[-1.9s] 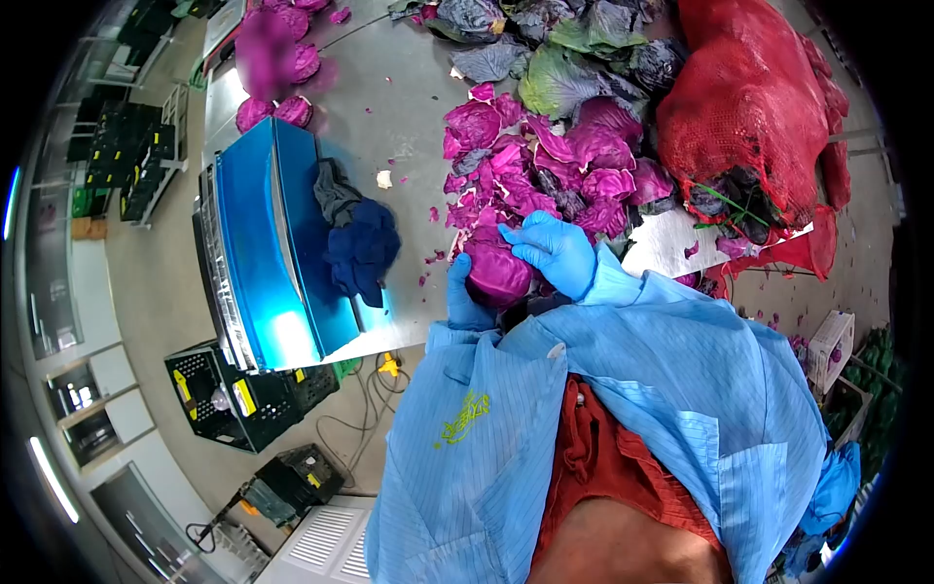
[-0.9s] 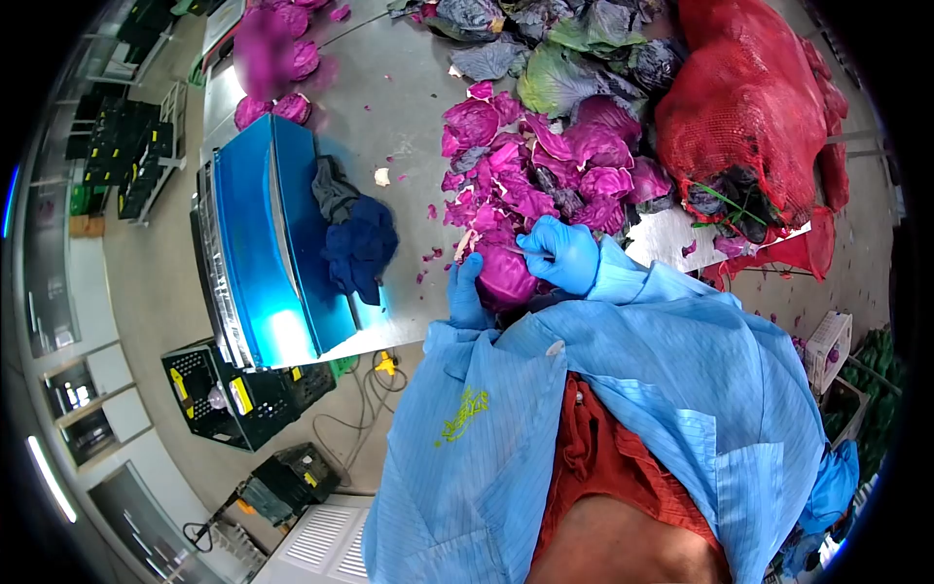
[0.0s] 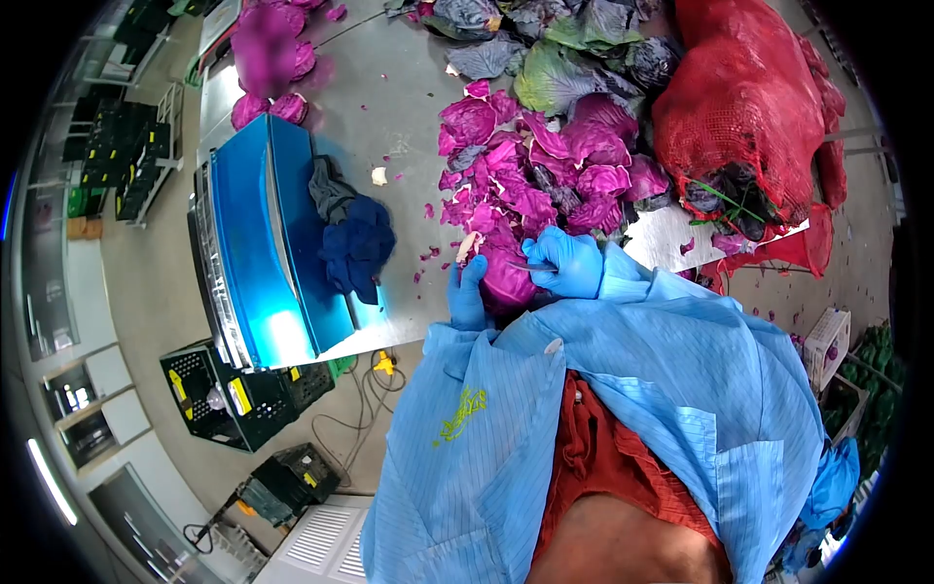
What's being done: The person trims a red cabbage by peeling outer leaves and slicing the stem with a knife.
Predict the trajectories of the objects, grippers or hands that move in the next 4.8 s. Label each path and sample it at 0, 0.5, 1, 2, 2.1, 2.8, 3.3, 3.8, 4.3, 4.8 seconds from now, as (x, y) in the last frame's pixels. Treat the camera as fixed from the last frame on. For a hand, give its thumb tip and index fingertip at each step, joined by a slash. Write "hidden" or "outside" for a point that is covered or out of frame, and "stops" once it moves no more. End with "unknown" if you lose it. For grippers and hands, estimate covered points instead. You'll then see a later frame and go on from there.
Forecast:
red cabbage head: (505, 279) (503, 277) (493, 271) (521, 269) (522, 269) (502, 277) (504, 278) (510, 280) (515, 285) (517, 290)
curved knife with wooden handle: (533, 267) (537, 271) (577, 248) hidden hidden (584, 231) (525, 278) (524, 283) (529, 287) (555, 267)
left hand: (475, 261)/(479, 246) (476, 259)/(467, 237) (455, 251)/(490, 239) (523, 298)/(495, 237) (527, 299)/(497, 236) (484, 284)/(495, 233) (509, 301)/(478, 239) (518, 308)/(485, 242) (527, 314)/(488, 247) (531, 324)/(491, 251)
right hand: (530, 269)/(534, 258) (530, 273)/(543, 266) (550, 248)/(557, 248) (524, 269)/(515, 223) (527, 271)/(522, 228) (563, 220)/(541, 221) (556, 287)/(522, 223) (553, 293)/(524, 221) (556, 286)/(529, 222) (577, 256)/(551, 220)

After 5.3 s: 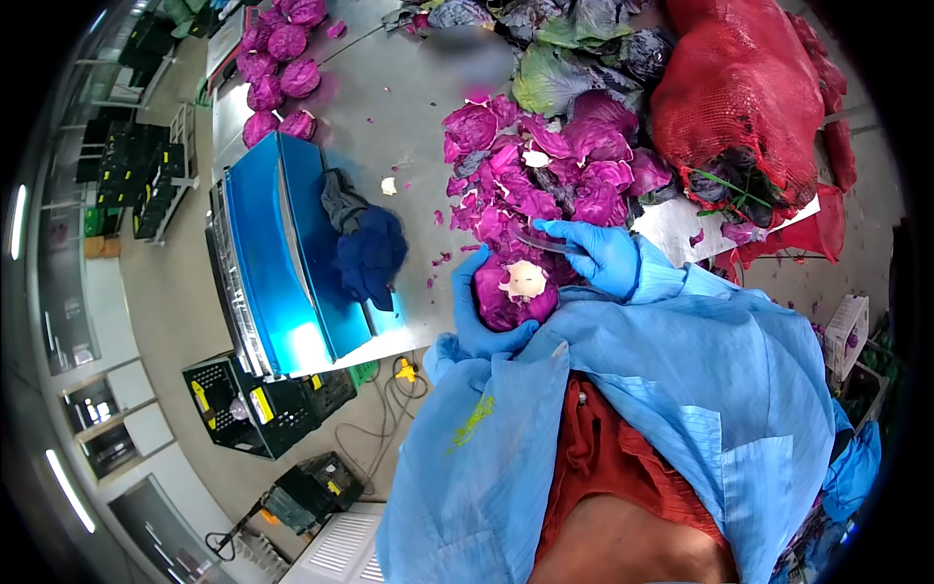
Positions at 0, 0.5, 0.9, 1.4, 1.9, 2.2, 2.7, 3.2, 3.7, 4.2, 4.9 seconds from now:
red cabbage head: (515, 291) (513, 291) (514, 291) (523, 301) (516, 297) (516, 294) (518, 299) (514, 293) (496, 288) (488, 288) (501, 294)
curved knife with wooden handle: (555, 245) (542, 240) (560, 253) (522, 269) (567, 240) (544, 262) (517, 266) (523, 257) (553, 190) (550, 205) (561, 198)
left hand: (532, 324)/(484, 254) (536, 317)/(473, 255) (544, 311)/(478, 259) (549, 319)/(492, 259) (548, 310)/(483, 267) (544, 310)/(483, 267) (544, 308)/(488, 264) (543, 305)/(478, 261) (457, 305)/(474, 250) (457, 242)/(501, 229) (495, 258)/(514, 238)
right hand: (579, 254)/(548, 222) (560, 258)/(531, 214) (538, 279)/(509, 231) (532, 292)/(527, 269) (552, 241)/(553, 237) (519, 285)/(519, 255) (526, 268)/(538, 261) (524, 265)/(532, 251) (538, 230)/(538, 200) (532, 235)/(522, 219) (540, 236)/(523, 205)

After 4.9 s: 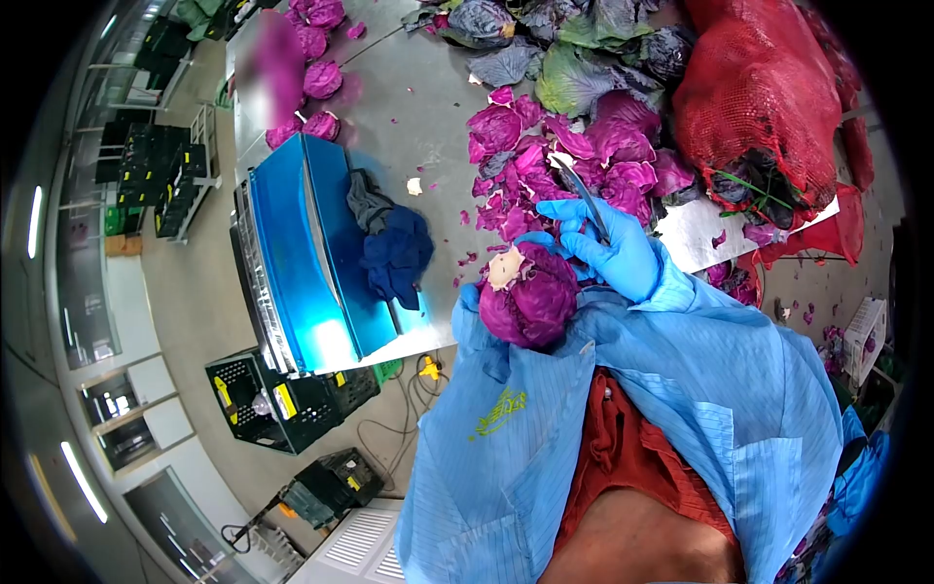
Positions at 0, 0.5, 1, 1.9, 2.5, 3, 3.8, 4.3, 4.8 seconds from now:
red cabbage head: (527, 295) (523, 287) (499, 262) (501, 247) (508, 238) (516, 239) (515, 277) (523, 256) (516, 253)
curved knife with wooden handle: (587, 201) (575, 215) (573, 215) (562, 224) (572, 200) (576, 199) (553, 191) (566, 219) (561, 219)
left hand: (521, 259)/(540, 239) (517, 263)/(527, 236) (535, 271)/(523, 233) (486, 247)/(503, 218) (466, 240)/(505, 215) (470, 236)/(514, 211) (475, 288)/(513, 237) (500, 279)/(465, 218) (481, 255)/(479, 229)
right hand: (566, 239)/(550, 208) (562, 248)/(547, 218) (562, 243)/(549, 221) (541, 246)/(537, 204) (555, 230)/(552, 202) (556, 233)/(557, 202) (535, 229)/(529, 187) (540, 223)/(522, 210) (534, 253)/(532, 208)

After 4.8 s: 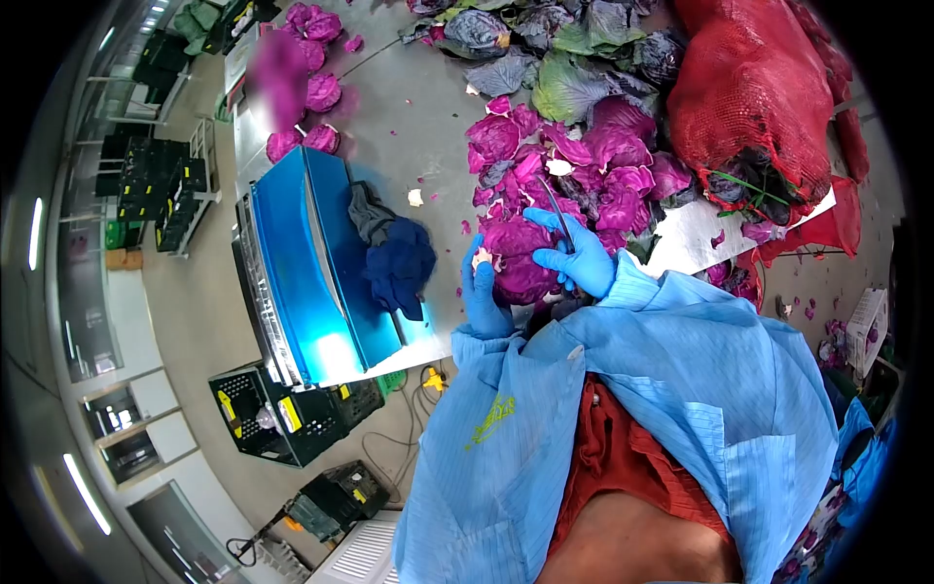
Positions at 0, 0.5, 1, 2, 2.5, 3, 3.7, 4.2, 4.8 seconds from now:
red cabbage head: (518, 260) (520, 259) (521, 262) (526, 262) (528, 266) (542, 269) (540, 265) (535, 267) (526, 268)
curved knife with wooden handle: (562, 225) (567, 224) (575, 229) (581, 224) (583, 231) (591, 231) (587, 225) stops
left hand: (484, 263)/(481, 237) (516, 274)/(482, 240) (476, 266)/(508, 237) (479, 256)/(525, 239) (486, 264)/(523, 243) (517, 278)/(500, 245) (528, 277)/(494, 244) (508, 267)/(491, 243) (514, 278)/(488, 238)
right hand: (537, 260)/(533, 215) (541, 255)/(535, 211) (551, 223)/(536, 221) (554, 229)/(538, 223) (558, 237)/(540, 229) (567, 230)/(557, 235) (563, 230)/(552, 227) (557, 236)/(545, 230) (558, 237)/(545, 235)

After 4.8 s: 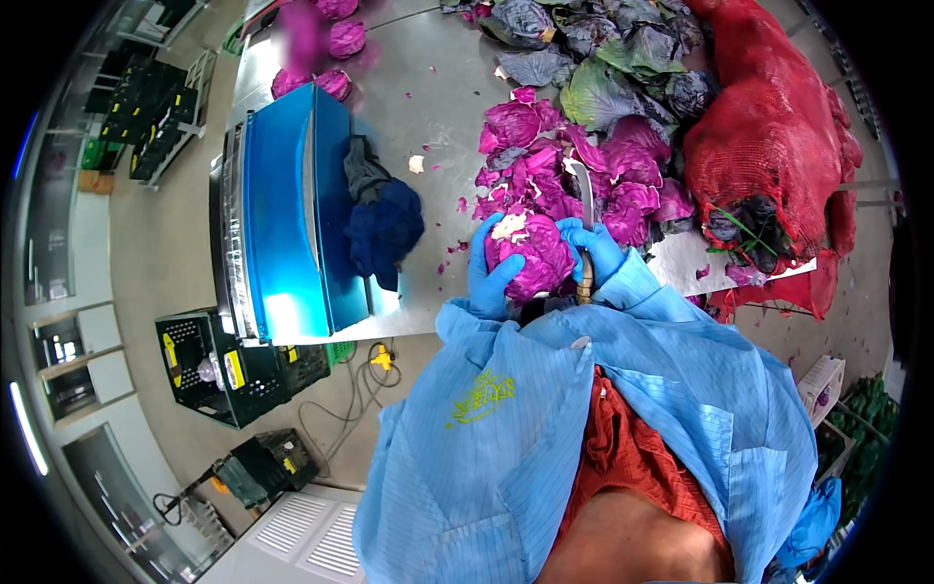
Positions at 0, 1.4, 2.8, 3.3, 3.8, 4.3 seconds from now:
red cabbage head: (528, 255) (534, 278) (535, 279) (534, 274) (522, 278) (539, 283)
curved knife with wooden handle: (588, 226) (562, 257) (569, 266) (599, 229) (541, 263) (557, 250)
left hand: (520, 262)/(497, 217) (545, 297)/(509, 242) (550, 299)/(514, 244) (548, 299)/(509, 240) (547, 296)/(500, 237) (559, 305)/(524, 240)
right hand: (565, 232)/(551, 228) (582, 252)/(573, 200) (588, 276)/(579, 211) (577, 239)/(566, 204) (541, 289)/(535, 232) (553, 276)/(537, 252)

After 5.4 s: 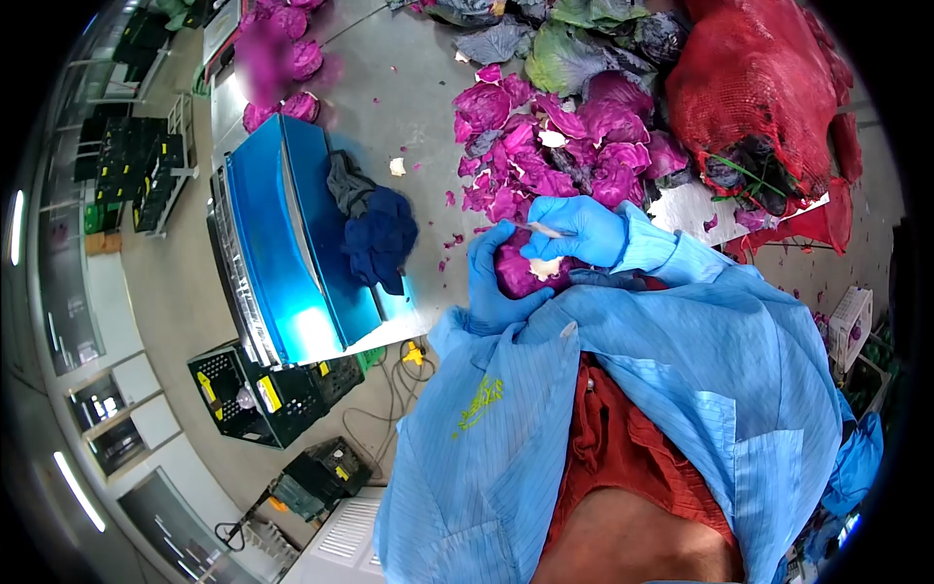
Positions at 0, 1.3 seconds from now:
red cabbage head: (530, 267) (435, 213)
curved knife with wooden handle: (543, 231) (554, 173)
left hand: (547, 292)/(504, 231) (410, 214)/(448, 186)
right hand: (543, 258)/(545, 255) (547, 188)/(544, 183)

